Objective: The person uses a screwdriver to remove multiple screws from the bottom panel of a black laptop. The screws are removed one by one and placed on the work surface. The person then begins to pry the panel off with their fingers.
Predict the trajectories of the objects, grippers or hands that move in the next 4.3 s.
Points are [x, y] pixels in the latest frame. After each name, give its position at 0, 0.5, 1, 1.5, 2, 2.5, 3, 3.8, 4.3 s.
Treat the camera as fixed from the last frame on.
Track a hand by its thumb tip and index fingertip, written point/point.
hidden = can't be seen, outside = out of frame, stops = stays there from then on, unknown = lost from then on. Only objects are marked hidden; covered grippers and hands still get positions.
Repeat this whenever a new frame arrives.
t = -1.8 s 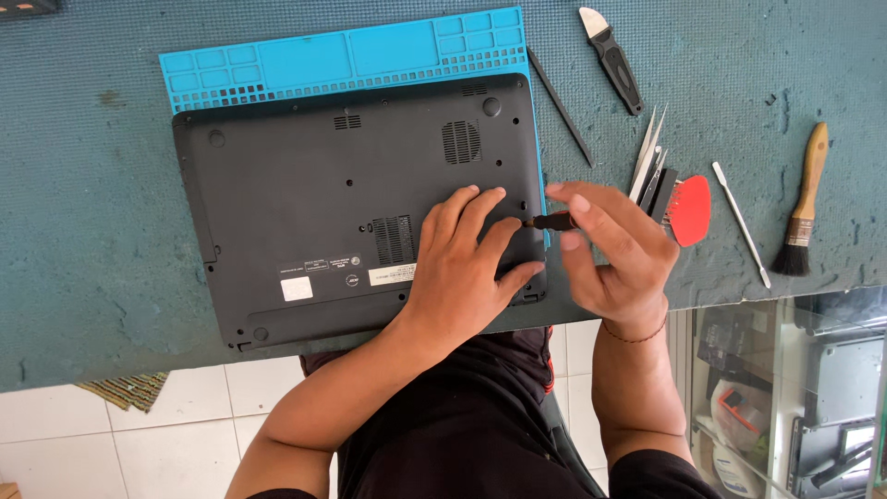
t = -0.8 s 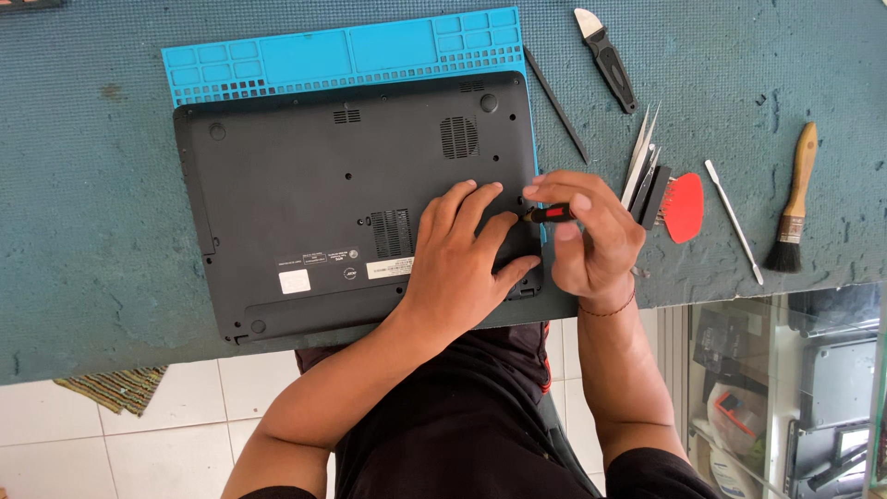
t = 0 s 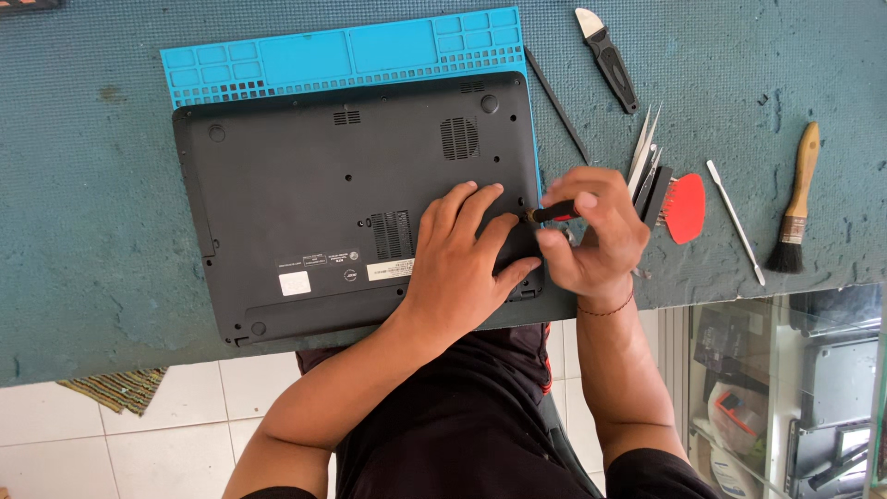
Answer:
right hand: [538, 233]/[576, 191] [556, 232]/[574, 191] [564, 237]/[573, 197] [575, 237]/[572, 197] [565, 230]/[575, 198] [572, 219]/[575, 189] [575, 217]/[576, 191] [542, 224]/[566, 208] [544, 223]/[576, 204]

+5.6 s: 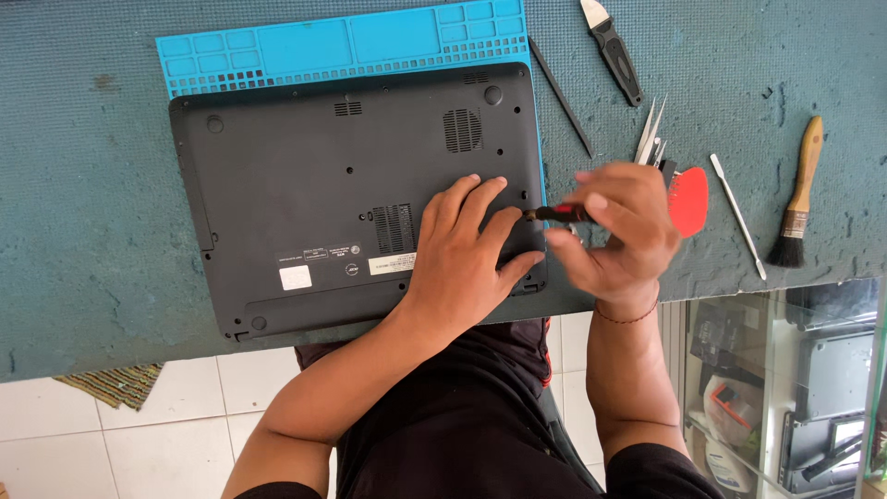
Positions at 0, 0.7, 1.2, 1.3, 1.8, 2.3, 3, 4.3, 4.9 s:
left hand: [540, 251]/[514, 213] [525, 243]/[513, 187] stops
right hand: [541, 234]/[586, 194] [550, 218]/[585, 200] [553, 215]/[584, 186] [550, 214]/[573, 186] [547, 215]/[552, 180] [547, 200]/[576, 197] [530, 214]/[572, 202] [540, 217]/[581, 202] [531, 222]/[597, 206]

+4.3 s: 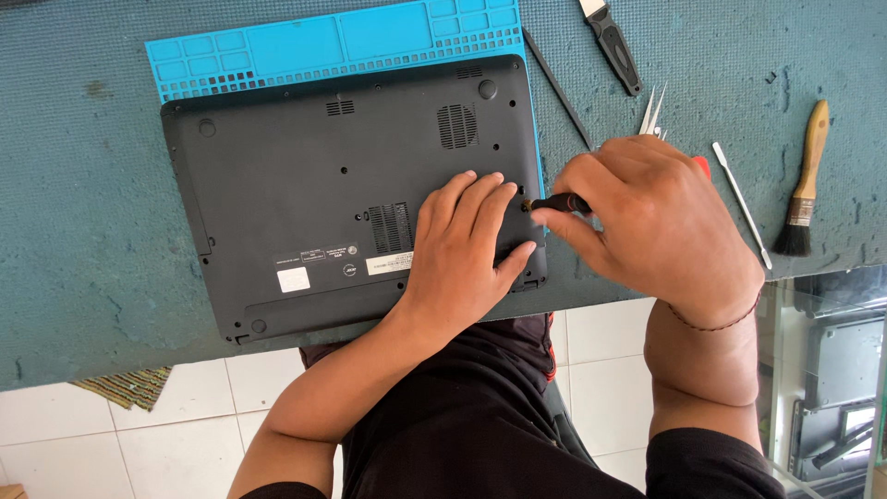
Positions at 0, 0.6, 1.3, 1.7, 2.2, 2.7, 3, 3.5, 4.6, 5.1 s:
black and red screwdriver: [560, 202] [569, 208] [564, 208] [559, 205] [560, 207] [564, 208] [565, 206] [593, 182] [541, 241] [474, 297]
left hand: [528, 242]/[511, 188] [528, 242]/[511, 188] [528, 241]/[511, 189] [528, 242]/[511, 190] [528, 243]/[512, 190] [528, 243]/[509, 190] [529, 245]/[510, 189] [534, 243]/[498, 177] [477, 264]/[477, 245] [401, 316]/[406, 311]
right hand: [537, 213]/[579, 197] [528, 218]/[596, 200] [537, 221]/[585, 203] [544, 213]/[563, 192] [539, 211]/[566, 197] [538, 215]/[575, 200] [536, 211]/[575, 198] [629, 168]/[625, 168] [552, 242]/[575, 235] [481, 294]/[499, 289]

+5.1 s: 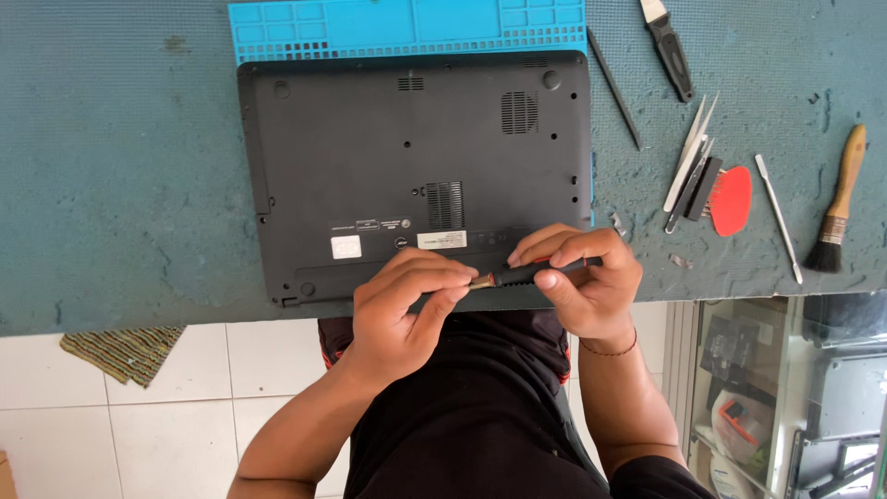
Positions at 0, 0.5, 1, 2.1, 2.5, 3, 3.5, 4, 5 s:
black and red screwdriver: [532, 273] [538, 299] [527, 299] [485, 255] [457, 228] [455, 144] [447, 151] [412, 164] hidden
left hand: [463, 283]/[468, 279] [452, 320]/[455, 314] [457, 324]/[457, 322] [417, 275]/[416, 265] [408, 240]/[414, 225] [430, 232]/[407, 229] [427, 232]/[393, 257] stops
right hand: [540, 270]/[556, 267] [563, 294]/[577, 286] [551, 292]/[566, 287] [496, 259]/[517, 250] [474, 232]/[479, 232] [455, 152]/[445, 119] [446, 157]/[432, 131] [421, 165]/[391, 143] [400, 179]/[398, 199]

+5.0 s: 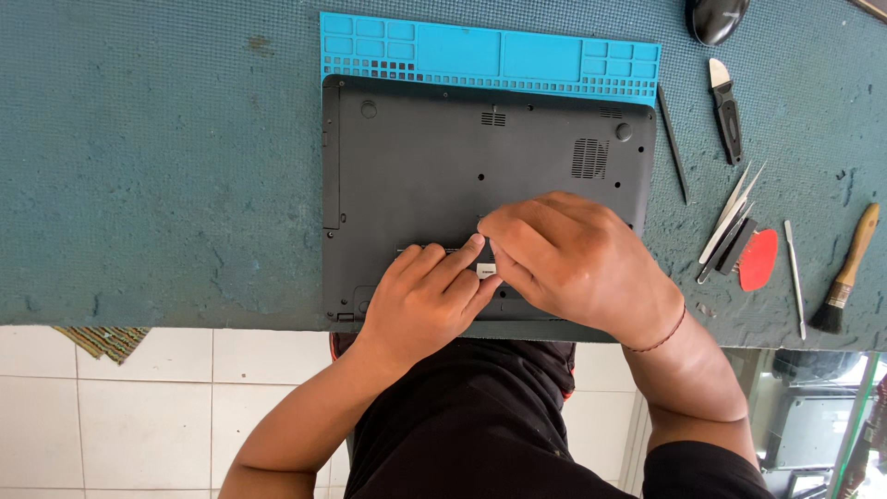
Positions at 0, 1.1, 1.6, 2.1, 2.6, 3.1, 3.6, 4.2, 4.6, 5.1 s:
right hand: [503, 226]/[501, 246] [481, 236]/[534, 243] [533, 209]/[535, 248] [517, 212]/[523, 240] [503, 228]/[495, 228] [510, 227]/[488, 225] [495, 244]/[500, 212] [499, 239]/[513, 232] [508, 240]/[492, 225] [508, 236]/[496, 218]

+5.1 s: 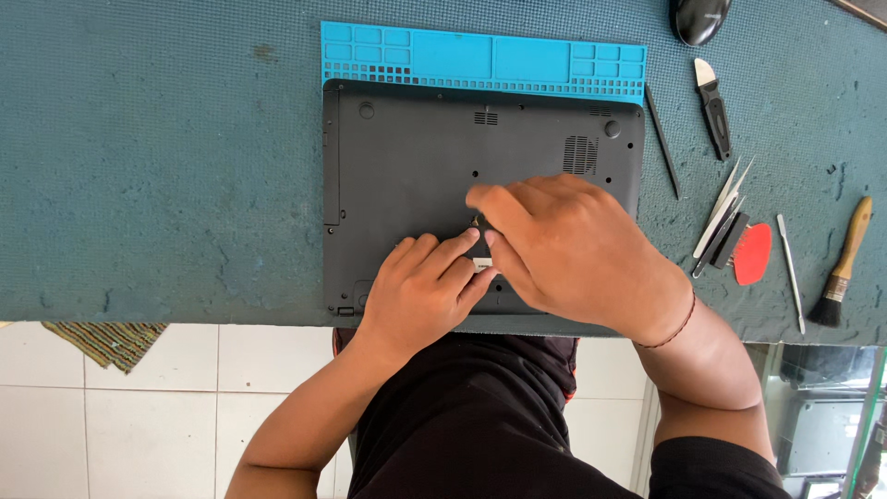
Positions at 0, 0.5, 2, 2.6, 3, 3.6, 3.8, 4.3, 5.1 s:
black and red screwdriver: [484, 223] [485, 226] [488, 224] [494, 223] [495, 225] [489, 224] [492, 225] [497, 230] [539, 251]
left hand: [493, 263]/[458, 279] [489, 262]/[455, 281] [494, 264]/[455, 279] [495, 264]/[456, 279] [496, 265]/[457, 278] [495, 264]/[457, 278] [495, 266]/[458, 277] [495, 265]/[461, 273] [479, 265]/[481, 250]
right hand: [498, 223]/[486, 207] [493, 235]/[488, 219] [491, 229]/[511, 230] [497, 226]/[531, 226] [488, 228]/[530, 226] [474, 230]/[521, 230] [474, 231]/[528, 232] [476, 238]/[530, 234] [556, 219]/[548, 267]

